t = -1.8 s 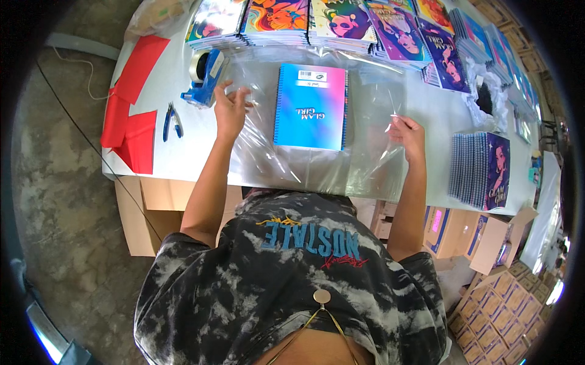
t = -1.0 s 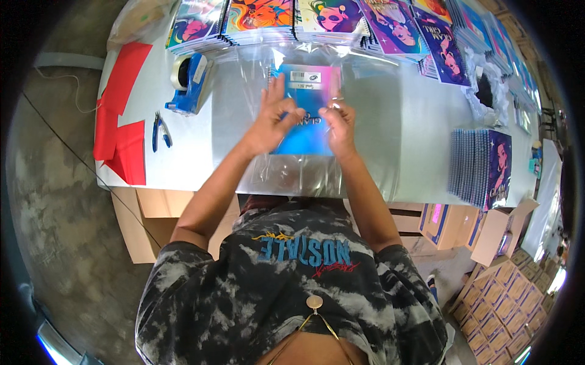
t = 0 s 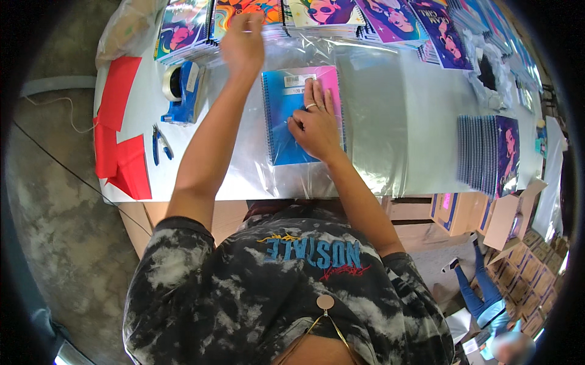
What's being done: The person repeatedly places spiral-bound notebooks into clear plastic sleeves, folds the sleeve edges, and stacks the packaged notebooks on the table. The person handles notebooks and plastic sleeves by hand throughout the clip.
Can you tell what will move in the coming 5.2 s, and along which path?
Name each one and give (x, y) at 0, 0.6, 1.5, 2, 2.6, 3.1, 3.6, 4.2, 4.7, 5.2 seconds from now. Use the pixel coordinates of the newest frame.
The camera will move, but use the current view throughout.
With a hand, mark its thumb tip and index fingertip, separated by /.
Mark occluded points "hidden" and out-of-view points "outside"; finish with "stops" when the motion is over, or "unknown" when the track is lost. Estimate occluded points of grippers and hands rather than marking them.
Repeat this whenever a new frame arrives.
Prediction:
stack of spiral notebooks: (303, 115) (306, 116) (309, 109) (307, 110) (301, 107) (293, 97) stops
clear plastic sleeve: (303, 119) (306, 120) (308, 118) (305, 118) (301, 115) (293, 109) (290, 104) stops
left hand: (272, 24)/(265, 21) (288, 104)/(286, 78) (168, 101)/(172, 109) (157, 125)/(160, 127) (264, 92)/(251, 85) (258, 105)/(237, 78) (293, 117)/(280, 92) (270, 33)/(274, 24) (281, 119)/(295, 113) (172, 103)/(180, 105)
right hand: (291, 119)/(300, 122) (286, 118)/(294, 120) (298, 120)/(287, 94) (296, 121)/(297, 62) (301, 99)/(338, 55) (308, 113)/(342, 68) (319, 77)/(341, 55) (293, 116)/(279, 96) (298, 106)/(297, 97) (295, 112)/(294, 118)

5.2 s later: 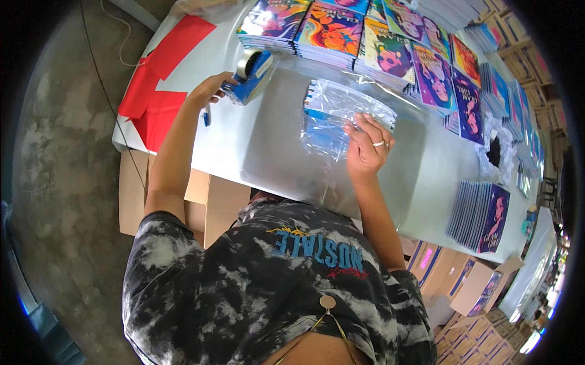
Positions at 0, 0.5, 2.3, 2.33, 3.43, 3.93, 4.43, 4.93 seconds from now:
stack of spiral notebooks: (346, 115) (343, 114) (333, 112) (332, 108) (339, 110) (339, 104) (331, 111) (326, 110)
clear plastic sleeve: (346, 117) (344, 116) (337, 110) (336, 109) (341, 104) (342, 102) (331, 113) (326, 112)
left hand: (232, 77)/(236, 84) (217, 99)/(216, 101) (275, 70)/(278, 51) (284, 80)/(282, 58) (321, 59)/(339, 41) (332, 105)/(341, 95) (240, 89)/(237, 78) (229, 110)/(232, 111)
right hand: (348, 127)/(347, 130) (347, 125)/(347, 133) (331, 156)/(336, 134) (325, 146)/(331, 121) (320, 122)/(328, 98) (332, 119)/(337, 104) (328, 125)/(331, 131) (327, 126)/(331, 135)

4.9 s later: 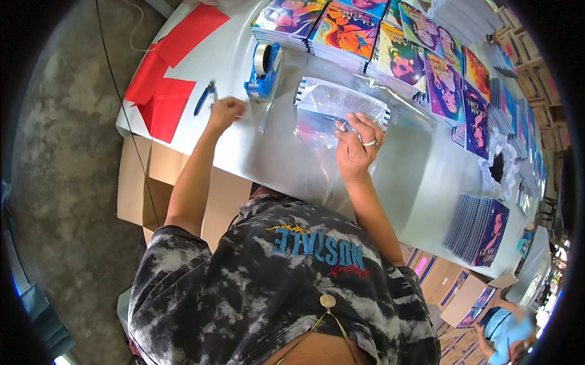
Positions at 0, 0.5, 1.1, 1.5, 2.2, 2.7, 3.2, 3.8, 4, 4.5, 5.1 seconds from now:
stack of spiral notebooks: (338, 111) (341, 112) (376, 169) (511, 237) (498, 241) stops
clear plastic sleeve: (338, 113) (340, 113) (375, 169) (511, 235) (498, 240) (498, 240) (498, 240) (498, 240) (498, 240) (498, 240) hidden
dark purple notebook: (476, 120) (476, 120) (476, 120) (476, 120) (471, 123) (467, 124) (498, 127) (400, 125) (384, 139) (370, 124) (370, 124)
purple and teal notebook: (445, 89) (445, 89) (445, 89) (445, 89) (445, 89) (459, 94) (452, 38) (367, 29) (367, 123) (400, 107) (400, 107)
orange notebook: (346, 32) (346, 32) (346, 32) (346, 32) (346, 32) (346, 32) (346, 32) (346, 32) (346, 32) (351, 29) (346, 135)
left hand: (240, 102)/(243, 103) (337, 130)/(330, 151) (353, 126)/(360, 133) (514, 212)/(509, 213) (424, 144)/(415, 118) (451, 132)/(460, 110) (387, 22)/(380, 15) (312, 67)/(312, 41) (329, 96)/(346, 86) (354, 56)/(370, 38) (322, 55)/(326, 30)
right hand: (338, 127)/(340, 136) (347, 132)/(344, 109) (374, 214)/(369, 198) outside (476, 349)/(479, 339) (477, 127)/(486, 134) (504, 146)/(508, 145) (412, 151)/(413, 141) (380, 159)/(378, 149) (420, 80)/(425, 73) (402, 68)/(430, 68)

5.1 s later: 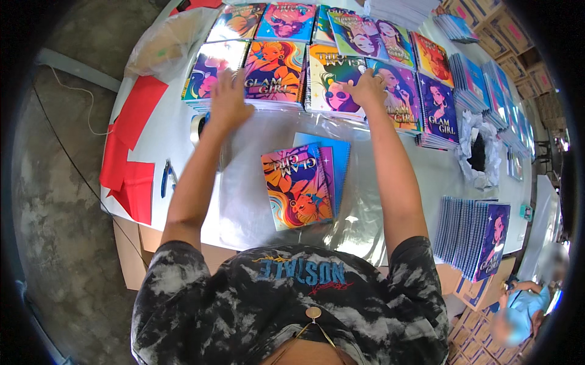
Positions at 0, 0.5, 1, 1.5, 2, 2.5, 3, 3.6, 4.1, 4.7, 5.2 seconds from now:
purple and rainbow notebook: (215, 71) (215, 77) (306, 190) (276, 170) (276, 170) hidden hidden hidden hidden hidden hidden
yellow and green notebook: (336, 82) (336, 82) (333, 83) (318, 179) (306, 192) (306, 192) hidden hidden hidden hidden hidden
pink and blue notebook: (285, 22) (285, 22) (285, 22) (285, 22) (284, 21) (295, 169) (298, 190) (298, 190) hidden hidden hidden
lime green and purple notebook: (355, 34) (355, 34) (355, 34) (355, 34) (351, 35) (418, 74) (318, 137) stops
orange and teal notebook: (236, 23) (236, 23) (236, 23) (236, 23) (236, 23) (236, 23) (228, 23) (226, 2) (301, 186) stops
blue and navy notebook: hidden hidden hidden hidden hidden (335, 30) (335, 30) (335, 30) (335, 30) (335, 28) (326, 21)
left hand: (254, 107)/(249, 79) (238, 115)/(234, 102) (282, 172)/(270, 146) (257, 100)/(237, 83) (310, 35)/(295, 21) (274, 144)/(282, 127) (246, 23)/(236, 14) (225, 28)/(226, 26) (273, 185)/(291, 170) unknown
right hand: (342, 86)/(373, 73) (326, 97)/(365, 71) (335, 93)/(371, 73) (335, 185)/(346, 181) (361, 42)/(383, 37) (442, 87)/(435, 74) (373, 97)/(378, 95) (343, 38)/(364, 36) (344, 39)/(370, 33) (333, 43)/(366, 29) (327, 44)/(328, 29)

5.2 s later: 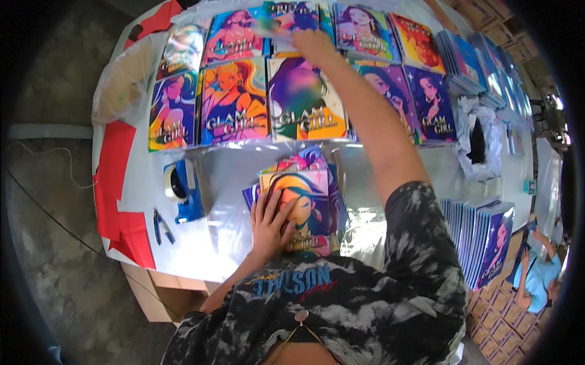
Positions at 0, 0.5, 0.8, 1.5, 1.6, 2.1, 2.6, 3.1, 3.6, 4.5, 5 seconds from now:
blue and navy notebook: (288, 20) (313, 217) (325, 226) (325, 226) (334, 234) hidden hidden hidden hidden hidden hidden
red-orange notebook with blue-pink back: (417, 43) (417, 43) (417, 44) (293, 218) (290, 222) (281, 260) (288, 300) (296, 260) (293, 215) (289, 219) (289, 219)
clear plastic sleeve: hidden hidden hidden hidden hidden hidden hidden (295, 223) (295, 223) (299, 221) (303, 239)
left hand: (292, 223)/(292, 202) (302, 228)/(294, 199) (312, 237)/(311, 213) (269, 215)/(250, 195) (271, 209)/(253, 188) (267, 248)/(238, 206) (270, 290)/(239, 236) (287, 254)/(279, 228) (285, 221)/(279, 221) (233, 209)/(236, 205) (252, 217)/(249, 223)
right hand: (293, 46)/(293, 29) (355, 171)/(348, 154) (430, 55)/(445, 61) (336, 201)/(347, 184) (333, 192)/(340, 181) (306, 256)/(329, 217) (306, 290)/(339, 243) (305, 256)/(320, 222) (308, 213)/(324, 216) (356, 211)/(362, 205) (366, 212)/(363, 211)

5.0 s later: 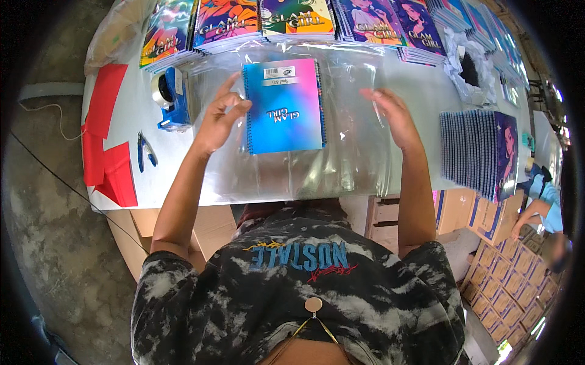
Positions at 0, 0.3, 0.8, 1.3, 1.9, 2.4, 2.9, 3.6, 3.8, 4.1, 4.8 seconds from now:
red-orange notebook with blue-pink back: (283, 106) (283, 106) (287, 116) (286, 117) (289, 116) (289, 112) (290, 112) (287, 113) (289, 117) (287, 112) (271, 132)
clear plastic sleeve: (302, 123) (307, 117) (288, 122) (286, 123) (289, 122) (290, 121) (290, 122) (287, 121) (288, 126) (287, 122) (267, 113)
left hand: (245, 104)/(241, 114) (259, 104)/(256, 113) (287, 124)/(283, 97) (293, 31)/(290, 27) (279, 114)/(271, 84) (286, 178)/(290, 147) (222, 157)/(224, 153) (176, 142)/(180, 144) (239, 102)/(234, 105) (248, 106)/(230, 105) (228, 123)/(212, 99)
right hand: (368, 98)/(365, 103) (353, 98)/(354, 108) (281, 119)/(284, 121) (275, 121)/(283, 122) (272, 115)/(278, 116) (276, 125)/(274, 128) (281, 124)/(271, 93) (280, 128)/(271, 88) (280, 132)/(276, 78) (281, 115)/(299, 58) (296, 88)/(311, 64)

